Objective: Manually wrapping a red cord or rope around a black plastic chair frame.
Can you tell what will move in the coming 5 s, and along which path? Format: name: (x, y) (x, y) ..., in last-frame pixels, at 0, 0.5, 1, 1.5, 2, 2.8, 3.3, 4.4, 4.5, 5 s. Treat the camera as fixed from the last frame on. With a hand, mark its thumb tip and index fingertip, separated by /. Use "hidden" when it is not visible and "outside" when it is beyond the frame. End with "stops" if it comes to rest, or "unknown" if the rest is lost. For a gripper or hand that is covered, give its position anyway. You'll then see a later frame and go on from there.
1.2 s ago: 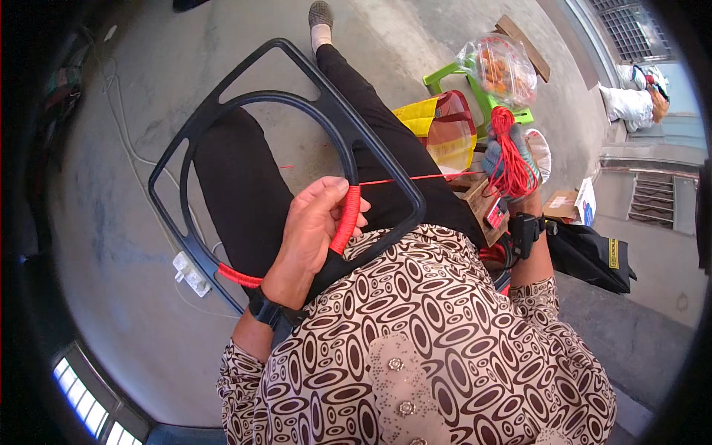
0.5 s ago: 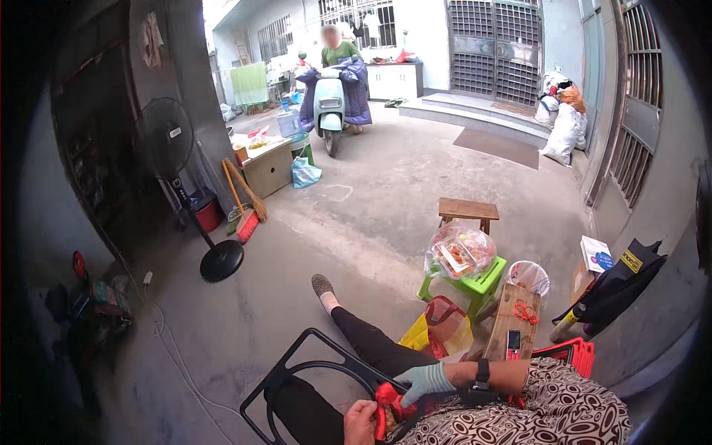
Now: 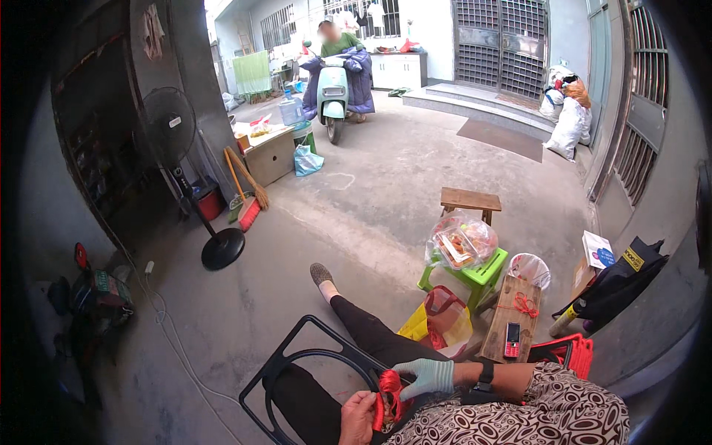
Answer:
black plastic chair frame: (323, 392) (329, 389) (332, 389) (330, 391) (326, 394) (332, 390) (337, 385) (343, 400) stops
bundle of red cord: (390, 393) (458, 287) (356, 369) (393, 399) (404, 377) (403, 311) (368, 379) (416, 320) (403, 325) (367, 384)
right hand: (401, 397)/(383, 368) (465, 270)/(452, 271) (366, 375)/(356, 366) (394, 393)/(375, 382) (407, 370)/(394, 363) (405, 316)/(403, 308) (370, 382)/(351, 372) (416, 317)/(411, 310) (403, 327)/(400, 315) (371, 380)/(355, 374)

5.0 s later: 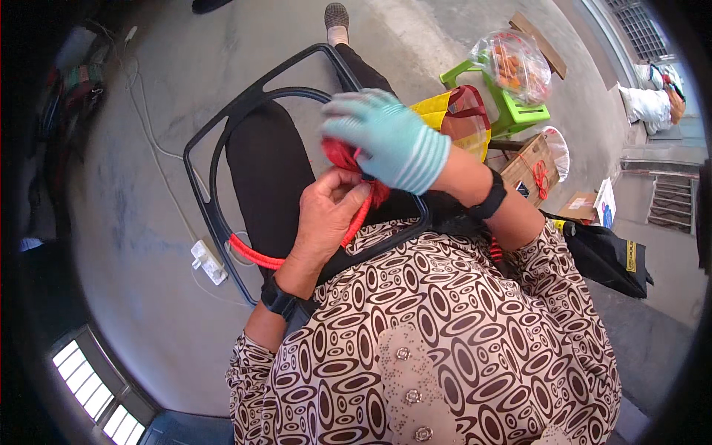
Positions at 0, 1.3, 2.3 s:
bundle of red cord: (349, 162) (497, 149) hidden
left hand: (366, 189)/(363, 188) (352, 172)/(357, 175) (367, 188)/(360, 185)
right hand: (357, 158)/(337, 140) (529, 143)/(494, 122) (350, 166)/(334, 150)

